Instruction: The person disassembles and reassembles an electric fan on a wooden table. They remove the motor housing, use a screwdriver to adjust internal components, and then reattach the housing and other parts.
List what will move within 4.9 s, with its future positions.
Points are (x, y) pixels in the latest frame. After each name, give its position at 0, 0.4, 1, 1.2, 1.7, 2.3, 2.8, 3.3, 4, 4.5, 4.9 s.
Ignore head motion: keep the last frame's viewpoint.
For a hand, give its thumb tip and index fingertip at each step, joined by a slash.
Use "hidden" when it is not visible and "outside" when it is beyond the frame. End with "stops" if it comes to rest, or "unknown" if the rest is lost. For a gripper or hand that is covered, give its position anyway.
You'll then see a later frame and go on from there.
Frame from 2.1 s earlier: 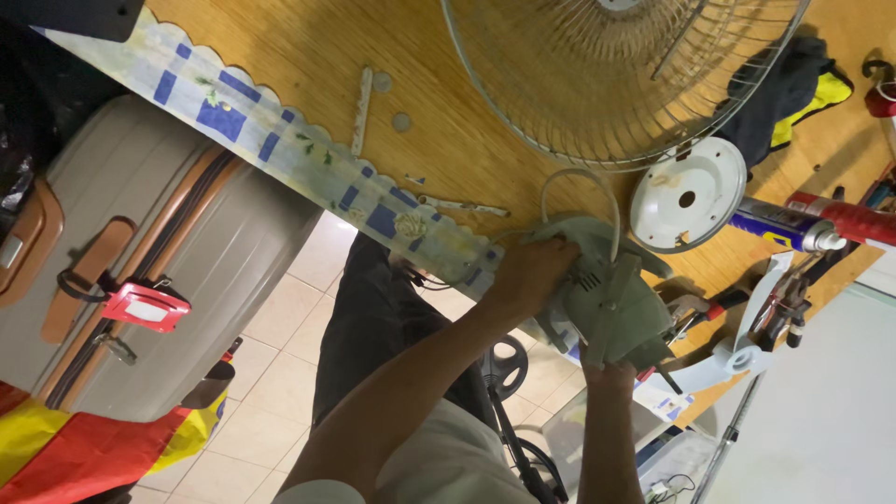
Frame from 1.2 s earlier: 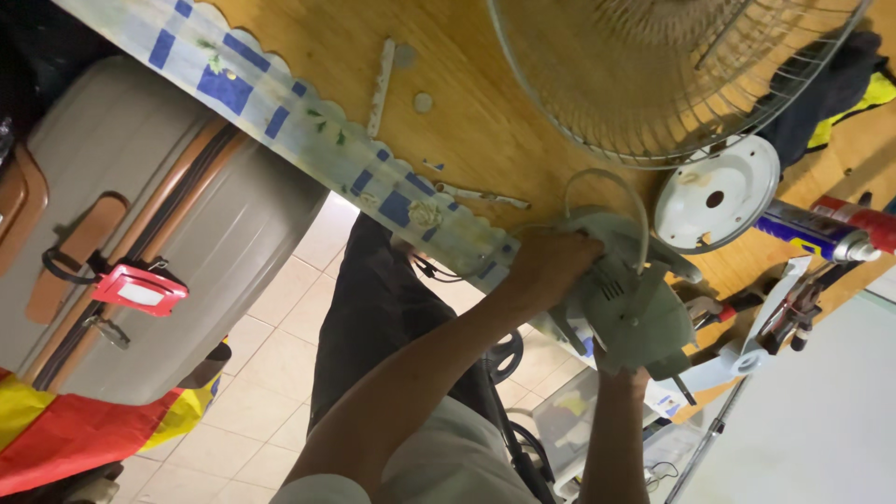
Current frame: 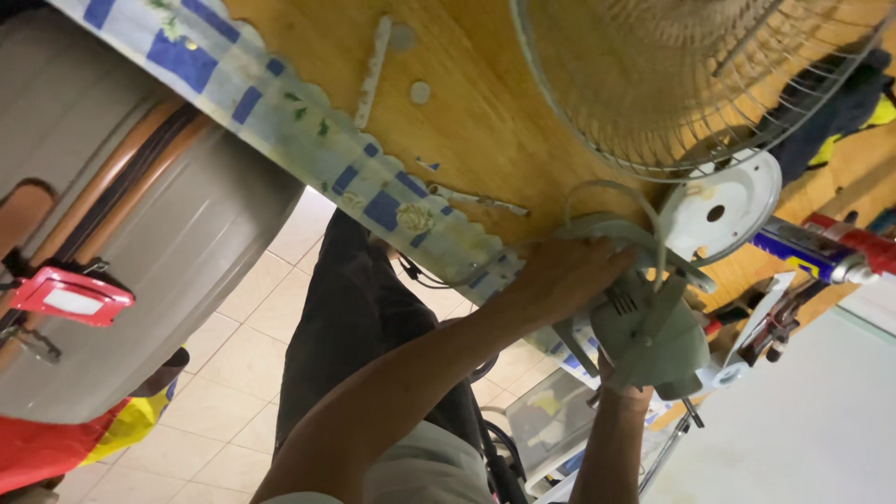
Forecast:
grey fan motor assembly: (644, 325) (617, 314) (601, 299) (629, 295) (591, 286) (580, 280) (591, 282) (577, 276) (582, 275) stops
left hand: (604, 272)/(623, 254) (586, 266)/(610, 249) (565, 258)/(595, 236) (603, 255)/(619, 229) (584, 236)/(566, 236) (571, 224)/(568, 220) (585, 228)/(577, 224) (586, 223)/(571, 222) (610, 231)/(581, 219) (619, 240)/(586, 226) (620, 236)/(583, 223)
right hand: (620, 304)/(651, 284) (602, 305)/(627, 286) (600, 304)/(612, 275) (633, 308)/(631, 280) (648, 313)/(626, 295) (620, 310)/(627, 296) (635, 299)/(631, 292) (617, 284)/(610, 286) (607, 286)/(605, 277) stops

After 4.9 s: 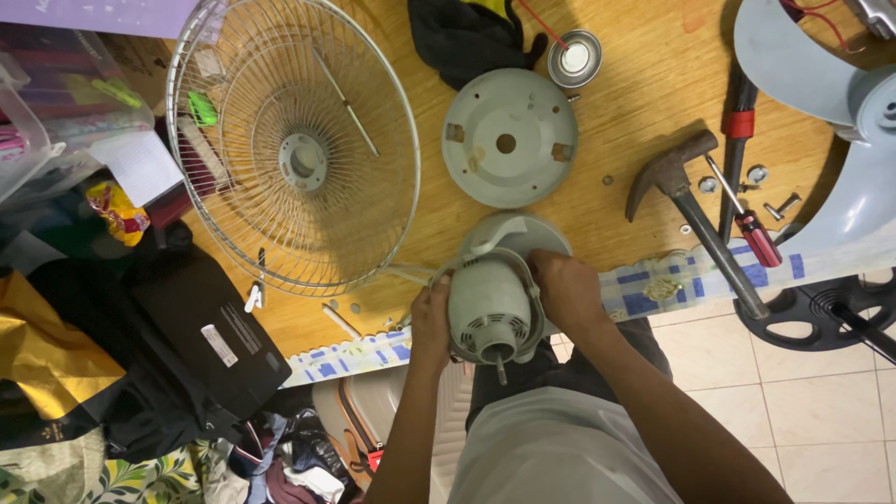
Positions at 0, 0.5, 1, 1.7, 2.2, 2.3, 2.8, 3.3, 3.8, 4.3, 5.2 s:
grey fan motor assembly: (491, 302) (490, 304) (466, 335) (445, 418) (443, 434) (437, 434) (417, 425) (399, 408) (426, 410) (485, 408) (546, 324)
left hand: (443, 279)/(457, 274) (441, 281)/(457, 273) (419, 311)/(435, 298) (409, 372)/(439, 359) (414, 388)/(446, 376) (413, 388)/(445, 376) (412, 384)/(447, 372) (417, 353)/(450, 338) (420, 346)/(461, 333) (410, 394)/(446, 366) (466, 338)/(484, 308)
right hand: (534, 271)/(531, 266) (531, 273)/(527, 265) (519, 303)/(510, 286) (498, 372)/(498, 355) (499, 384)/(490, 359) (494, 383)/(487, 357) (482, 407)/(471, 373) (473, 402)/(452, 360) (505, 411)/(495, 366) (549, 425)/(532, 389) (601, 337)/(580, 308)

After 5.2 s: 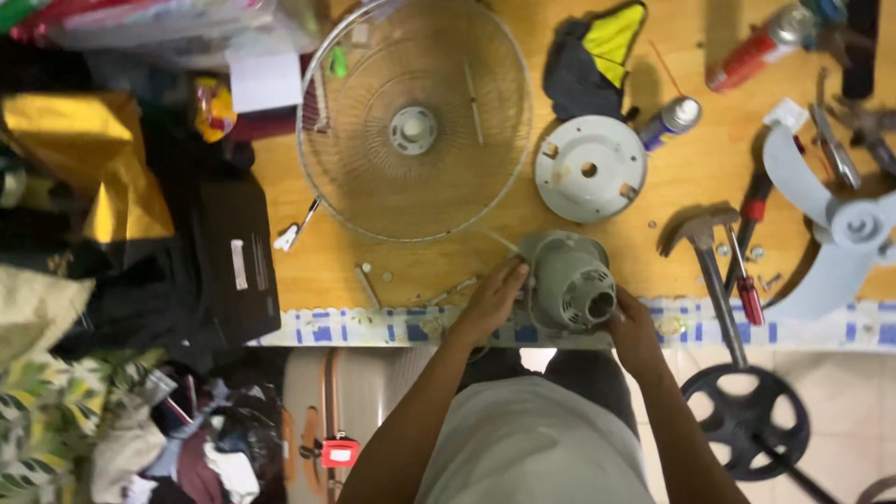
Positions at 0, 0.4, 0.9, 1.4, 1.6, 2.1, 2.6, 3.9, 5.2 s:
grey fan motor assembly: (571, 284) (572, 293) (586, 292) (591, 289) (591, 288) (607, 281) (604, 276) (589, 296) (623, 291)
left hand: (521, 266)/(528, 262) (533, 284)/(537, 275) (535, 289)/(544, 267) (537, 291)/(539, 261) (540, 301)/(540, 275) (551, 302)/(549, 266) (553, 291)/(551, 267) (553, 289)/(553, 261) (546, 282)/(554, 259)
right hand: (604, 308)/(592, 287) (601, 326)/(598, 314) (628, 301)/(610, 291) (626, 304)/(609, 297) (629, 302)/(612, 294) (633, 299)/(620, 295) (628, 299)/(619, 293) (644, 307)/(625, 289) (645, 269)/(624, 247)

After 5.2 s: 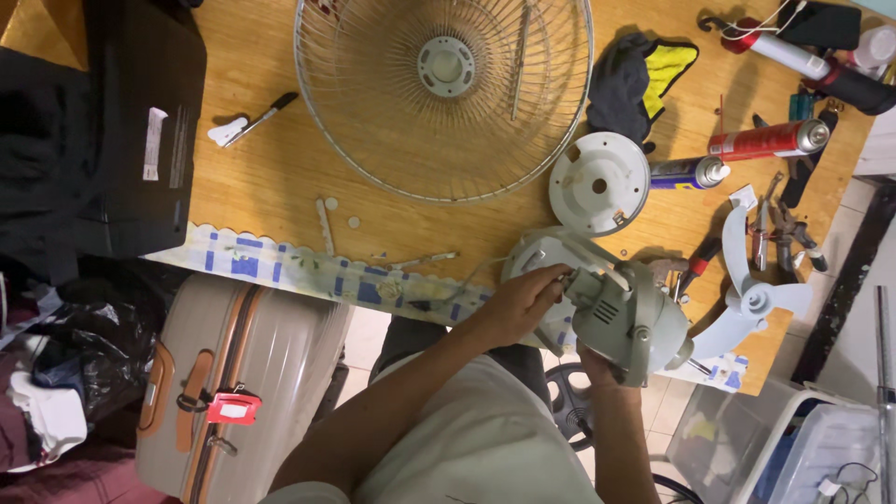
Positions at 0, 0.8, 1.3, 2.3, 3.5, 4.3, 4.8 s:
grey fan motor assembly: (623, 319) (628, 314) (627, 311) (624, 305) (596, 298) (591, 296) (584, 290)
red-handled screwdriver: (678, 287) (678, 287) (678, 287) (678, 287) (678, 287) (728, 315) (738, 326)
left hand: (559, 289)/(569, 268) (564, 299)/(575, 272) (563, 299)/(574, 269) (558, 303)/(570, 270) (570, 258)/(584, 247) (560, 249)/(572, 251) (547, 274)/(544, 265)
right hand: (643, 303)/(626, 277) (647, 298)/(627, 283) (644, 301)/(623, 290) (650, 298)/(621, 283) (609, 298)/(575, 298) (692, 323)/(688, 300) (719, 330)/(715, 329)

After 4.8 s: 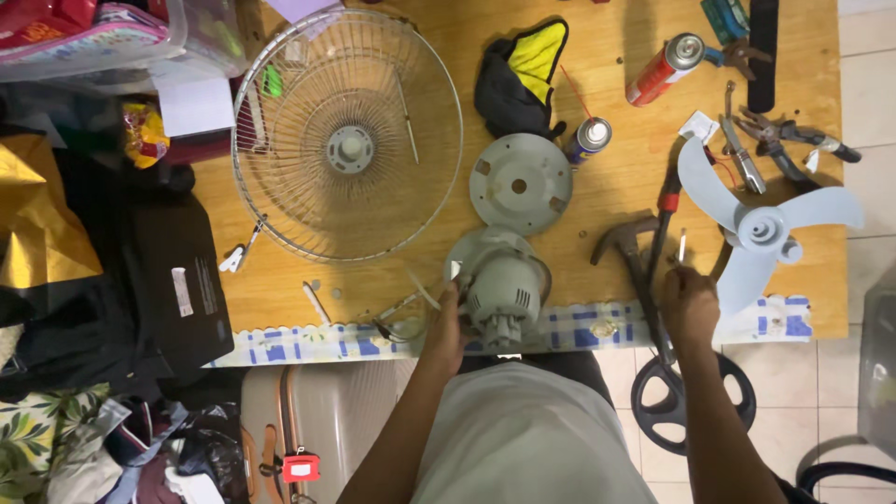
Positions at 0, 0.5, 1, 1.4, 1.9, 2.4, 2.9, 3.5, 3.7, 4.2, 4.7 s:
grey fan motor assembly: (501, 287) (495, 277) (481, 279) stops
red-handled screwdriver: (682, 262) (552, 369) (512, 383) (504, 370) (509, 365) (521, 376) (525, 378) (548, 393) (525, 360) (538, 296) (526, 334)
left hand: (449, 287)/(464, 277) (457, 273)/(465, 259) (453, 278)/(458, 262) (452, 281)/(457, 266) stops
right hand: (672, 272)/(673, 272) (558, 410)/(562, 375) (514, 410)/(517, 375) (512, 407)/(509, 375) (517, 406)/(516, 377) (531, 395)/(526, 382) (532, 397)/(530, 395) (524, 400)/(537, 395) (506, 362)/(513, 352) (520, 312)/(522, 304) (514, 347)/(513, 343)

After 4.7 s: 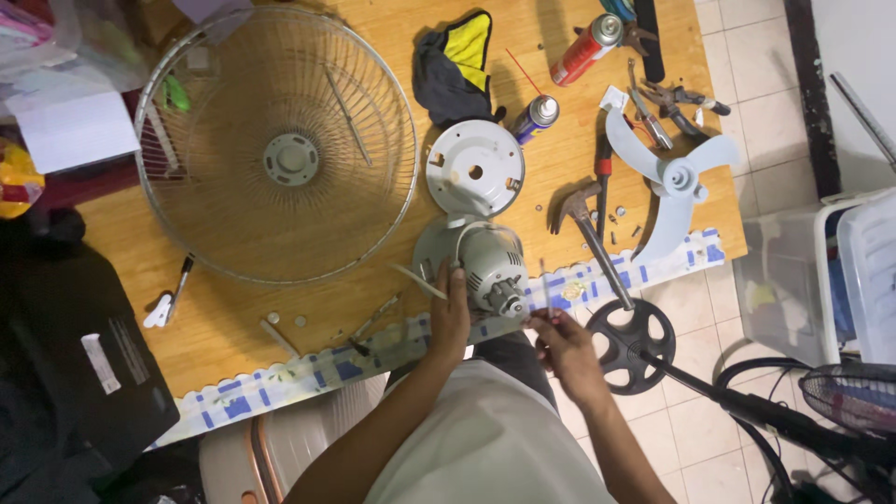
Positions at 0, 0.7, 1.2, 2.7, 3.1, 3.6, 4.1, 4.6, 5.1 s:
red-handled screwdriver: (547, 305) (567, 284) (557, 366) (556, 344) (552, 349) (589, 357) (535, 297) (565, 284) (559, 289)
right hand: (537, 320)/(532, 318) (550, 297)/(550, 291) (559, 385)/(567, 364) (569, 371)/(572, 360) (563, 376)/(573, 357) (581, 375)/(585, 361) (540, 316)/(531, 317) (551, 308)/(551, 303) (549, 312)/(550, 310)

